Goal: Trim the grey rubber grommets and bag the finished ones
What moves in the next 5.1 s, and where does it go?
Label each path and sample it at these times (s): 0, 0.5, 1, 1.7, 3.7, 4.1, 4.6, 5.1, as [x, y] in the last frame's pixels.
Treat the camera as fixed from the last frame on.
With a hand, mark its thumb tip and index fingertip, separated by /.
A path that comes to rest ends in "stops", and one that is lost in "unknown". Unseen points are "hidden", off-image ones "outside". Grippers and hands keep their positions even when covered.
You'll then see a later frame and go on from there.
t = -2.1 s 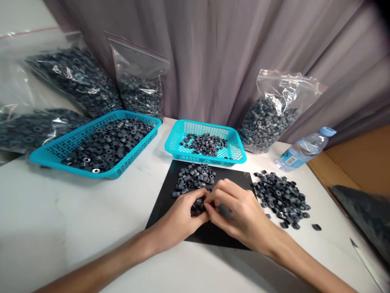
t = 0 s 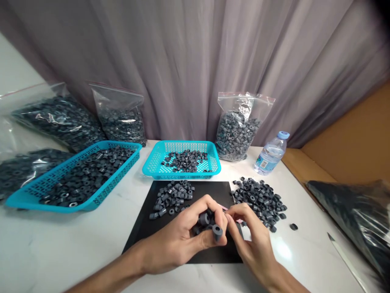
pink-handled thread snips: [230, 213] [222, 208] [223, 207] [219, 204] [216, 201] [218, 203] [218, 206] [220, 208]
handful of grey rubber grommets: [205, 221] [204, 235] [206, 220] [209, 219] hidden hidden hidden hidden
grey rubber grommet: hidden hidden hidden hidden hidden [216, 206] [202, 213] [199, 216]
grey rubber grommet: hidden hidden hidden hidden hidden [219, 215] [213, 218] [203, 219]
left hand: [224, 232]/[219, 235] [226, 253]/[218, 253] [215, 224]/[217, 227] [219, 223]/[223, 223] [253, 89]/[251, 92] [212, 209]/[217, 213] [199, 215]/[201, 214] [199, 219]/[201, 215]
right hand: [231, 218]/[227, 220] [231, 218]/[228, 217] [220, 229]/[220, 228] [218, 220]/[217, 224] [225, 201]/[224, 208] [218, 219]/[215, 220] [212, 223]/[214, 223] [223, 214]/[223, 206]

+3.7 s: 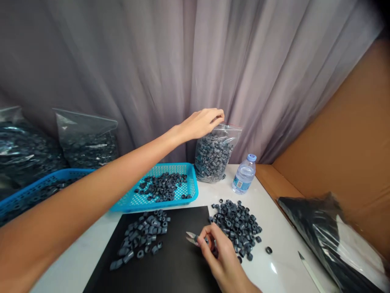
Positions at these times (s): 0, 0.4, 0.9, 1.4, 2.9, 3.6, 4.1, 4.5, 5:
pink-handled thread snips: [194, 238] [196, 241] [196, 244] [200, 246] [187, 278] [186, 282] [186, 283] [190, 275] [182, 252]
grey rubber grommet: hidden [191, 249] [177, 259] [174, 264] [172, 271] [173, 276] [174, 281] [173, 280] hidden
grey rubber grommet: hidden [192, 263] [188, 266] [177, 267] stops
left hand: [222, 125]/[222, 127] [186, 254]/[193, 257] [173, 263]/[176, 260] [173, 267]/[176, 261] [170, 280]/[175, 264] [172, 286]/[176, 270] outside/[176, 277] [172, 292]/[176, 275] [186, 188]/[187, 184]
right hand: [203, 238]/[202, 246] [196, 262]/[193, 265] [190, 268]/[192, 267] [203, 253]/[203, 243] [194, 287]/[187, 263] [194, 290]/[184, 269] [195, 291]/[184, 270] [199, 280]/[187, 265] [190, 257]/[188, 242]

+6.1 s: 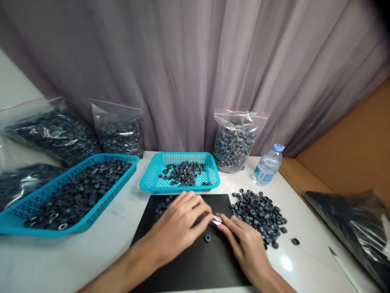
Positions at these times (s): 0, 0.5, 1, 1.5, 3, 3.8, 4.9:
pink-handled thread snips: [217, 221] [224, 218] [222, 218] [222, 218] [226, 232] [220, 242] [220, 256]
grey rubber grommet: [208, 238] [210, 239] [205, 243] [201, 234] [206, 239] [204, 239] [206, 252]
left hand: [216, 214]/[215, 214] [211, 243]/[213, 238] [202, 256]/[211, 243] [200, 245]/[207, 230] [207, 237]/[203, 235] [202, 242]/[207, 235] [205, 254]/[210, 250]
right hand: [224, 227]/[217, 216] [230, 229]/[224, 213] [228, 227]/[222, 214] [227, 226]/[222, 215] [236, 243]/[224, 225] [231, 252]/[221, 228] [228, 269]/[221, 237]

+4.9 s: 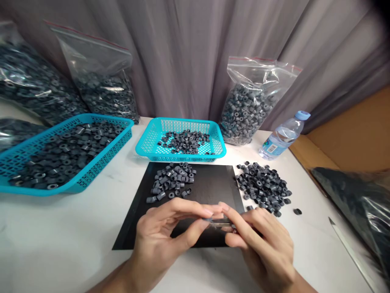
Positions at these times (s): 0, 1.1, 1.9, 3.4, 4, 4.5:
pink-handled thread snips: [223, 224] [225, 232] [225, 231] [239, 232] [245, 196] [245, 167]
grey rubber grommet: [208, 220] [211, 230] [212, 230] [217, 230] [216, 216] hidden
left hand: [205, 221]/[213, 219] [206, 229]/[218, 228] [210, 229]/[219, 228] [216, 232]/[219, 231] [217, 218]/[215, 214] [259, 24]/[255, 33]
right hand: [231, 236]/[226, 205] [232, 243]/[230, 213] [232, 239]/[231, 214] [246, 242]/[244, 214] [249, 203]/[250, 185] [249, 179]/[246, 163]

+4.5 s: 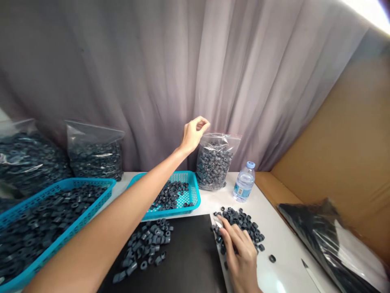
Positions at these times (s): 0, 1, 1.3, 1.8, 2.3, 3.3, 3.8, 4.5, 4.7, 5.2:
pink-handled thread snips: [219, 222] [187, 264] [185, 263] hidden hidden hidden [175, 268] hidden hidden hidden
pile of grey rubber grommets: [146, 245] [153, 248] [158, 249] [154, 264] [153, 260] [144, 268] stops
small bunch of grey rubber grommets: hidden hidden hidden hidden hidden [157, 244] [154, 248] [144, 263] [140, 268] [138, 276]
left hand: [210, 126]/[210, 128] [151, 247]/[152, 231] [162, 245]/[166, 236] [160, 263]/[167, 257] [161, 259]/[165, 242] [150, 239]/[163, 237] [150, 246]/[159, 245] [147, 248]/[155, 253] [147, 247]/[156, 251] [148, 252]/[153, 254]
right hand: [225, 234]/[220, 217] [194, 269]/[197, 258] [190, 253]/[186, 247] [176, 236]/[172, 239] [169, 247]/[169, 249] [180, 233]/[178, 236] [158, 250]/[159, 251] [151, 260]/[151, 260] [154, 254]/[156, 256] [141, 284]/[138, 288]

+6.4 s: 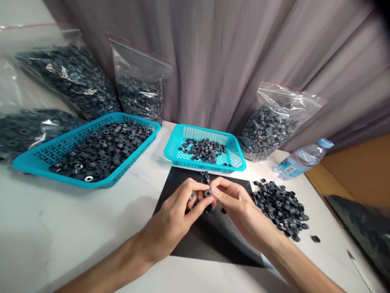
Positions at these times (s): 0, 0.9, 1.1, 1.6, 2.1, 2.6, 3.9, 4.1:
small bunch of grey rubber grommets: [199, 197] [182, 184] [178, 177] [182, 183] [197, 202] [196, 207] [203, 208] [203, 207]
left hand: [206, 200]/[210, 193] [190, 176]/[192, 175] [185, 169]/[186, 174] [192, 172]/[191, 180] [200, 178]/[209, 198] [201, 185]/[208, 199] [205, 193]/[221, 202] [205, 192]/[225, 204]
right hand: [213, 190]/[214, 198] [220, 182]/[205, 172] [222, 185]/[203, 169] [215, 179]/[207, 174] [204, 192]/[192, 195] [210, 190]/[202, 185] [217, 197]/[209, 190] [219, 196]/[209, 187]

